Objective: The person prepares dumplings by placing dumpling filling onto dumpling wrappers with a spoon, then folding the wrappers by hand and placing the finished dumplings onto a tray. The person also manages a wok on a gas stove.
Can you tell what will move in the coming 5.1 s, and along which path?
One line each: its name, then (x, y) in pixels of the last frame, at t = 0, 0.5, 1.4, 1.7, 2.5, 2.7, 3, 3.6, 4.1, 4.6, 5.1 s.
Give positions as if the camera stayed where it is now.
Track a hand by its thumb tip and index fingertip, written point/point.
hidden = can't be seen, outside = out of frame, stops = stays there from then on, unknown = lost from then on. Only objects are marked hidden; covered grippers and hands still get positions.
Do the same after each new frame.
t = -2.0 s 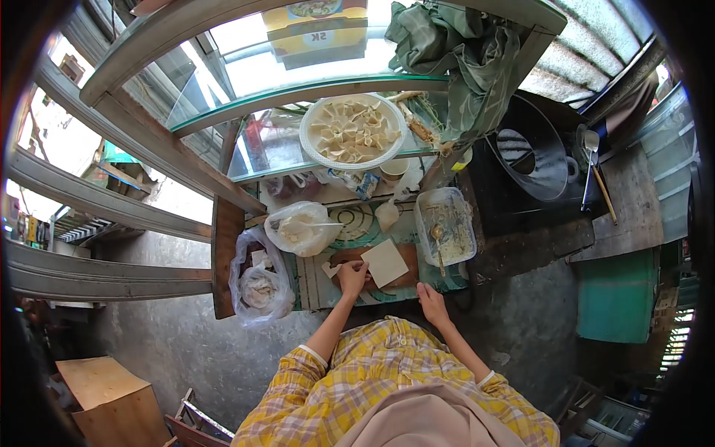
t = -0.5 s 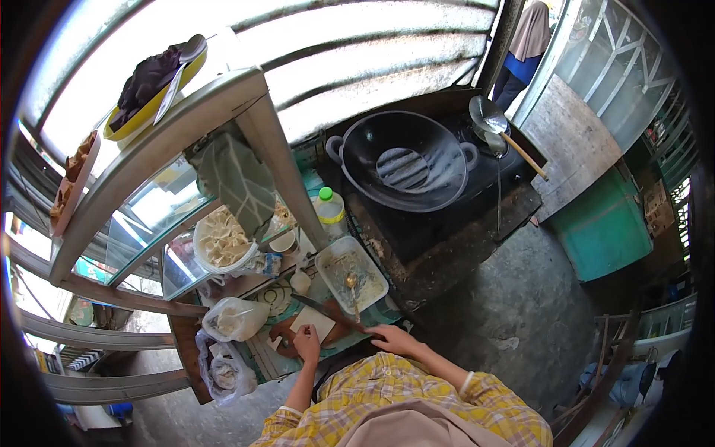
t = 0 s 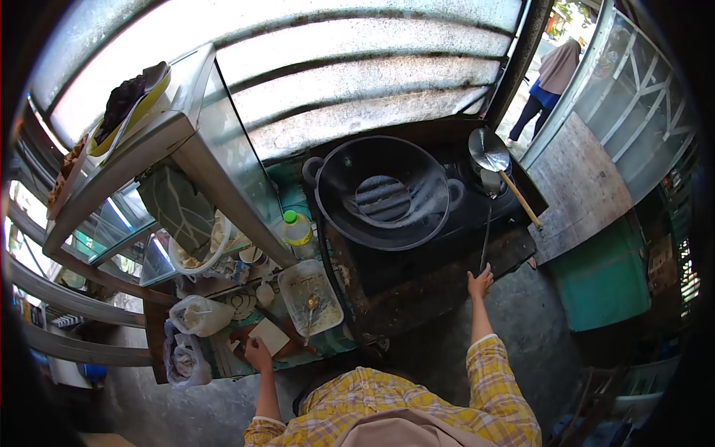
kitchen knife: (271, 314) (271, 314) (271, 314) (271, 314) (271, 314) (271, 314) (271, 314) (266, 324) (284, 342) (282, 339) (268, 343)
long metal spatula: (489, 212) (499, 207) (497, 175) stops
left hand: (257, 337)/(257, 340) (260, 349)/(261, 352) (423, 200)/(417, 176) (419, 197)/(411, 175) (331, 316)/(331, 306) (268, 340)/(266, 333) (245, 352)/(240, 343) (273, 359)/(253, 334) unknown
right hand: (469, 273)/(488, 264) (491, 262)/(491, 261) (498, 200)/(486, 201) (502, 203)/(489, 203) (450, 303)/(447, 299) (371, 354)/(367, 354) (297, 369)/(295, 355) (286, 346)/(282, 332) (294, 353)/(299, 350) (296, 351)/(303, 352) (283, 356)/(290, 358)

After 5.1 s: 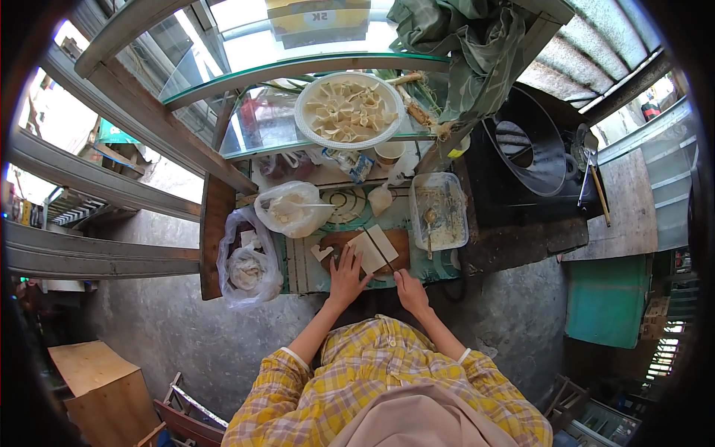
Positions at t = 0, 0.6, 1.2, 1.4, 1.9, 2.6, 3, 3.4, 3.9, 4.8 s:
left hand: (371, 276)/(361, 252) (367, 284)/(362, 260) (369, 279)/(363, 257) (370, 277)/(366, 256) (369, 277)/(367, 256) (381, 268)/(377, 240) (377, 270)/(378, 240) (380, 272)/(378, 242) (361, 250)/(349, 236) (358, 244)/(350, 239)

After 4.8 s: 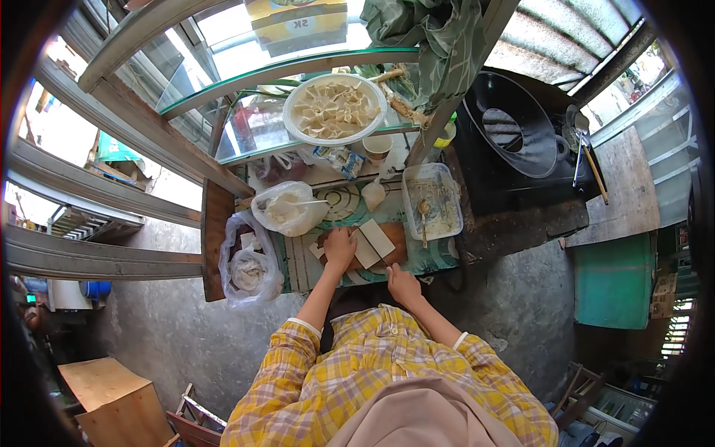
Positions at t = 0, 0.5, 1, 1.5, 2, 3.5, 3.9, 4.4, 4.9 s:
kitchen knife: (379, 255) (379, 255) (379, 254) (379, 254) (379, 253) (407, 257) (405, 258) (396, 253) (394, 253)
left hand: (354, 239)/(347, 234) (354, 236)/(349, 236) (352, 237)/(348, 236) (353, 244)/(348, 245) (348, 243)/(344, 240) (366, 228)/(359, 219) (363, 228)/(358, 227) (358, 249)/(346, 236) (382, 249)/(375, 228)
right hand: (389, 270)/(395, 273) (389, 269)/(395, 272) (389, 269)/(395, 272) (389, 269)/(396, 272) (389, 269)/(396, 272) (419, 279)/(418, 285) (417, 280)/(416, 287) (405, 272)/(408, 275) (405, 273)/(407, 275)

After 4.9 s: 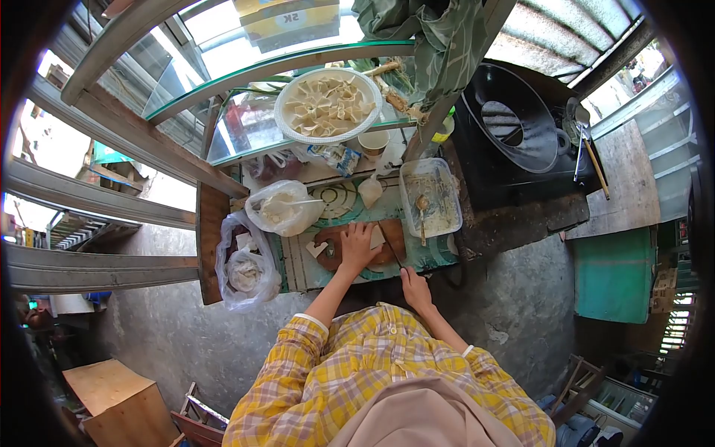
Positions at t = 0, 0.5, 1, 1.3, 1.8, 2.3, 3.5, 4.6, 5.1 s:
kitchen knife: (392, 250) (392, 251) (375, 254) (375, 259) (376, 264) (375, 266) (373, 255) (392, 251) (375, 258)
stack of dumpling wrappers: (374, 237) (375, 237) (363, 241) (363, 241) (364, 241) (364, 241) (365, 240) (367, 242) (358, 252)
left hand: (380, 247)/(372, 226) (379, 246)/(372, 225) (354, 263)/(338, 241) (354, 261)/(343, 240) (353, 260)/(343, 241) (353, 261)/(343, 242) (354, 253)/(347, 235) (357, 258)/(354, 245) (356, 253)/(355, 248)
right hand: (403, 271)/(406, 273) (404, 270)/(407, 271) (389, 276)/(393, 278) (385, 279)/(390, 280) (384, 279)/(388, 281) (381, 279)/(388, 282) (385, 277)/(389, 281) (404, 271)/(405, 273) (393, 276)/(396, 278)

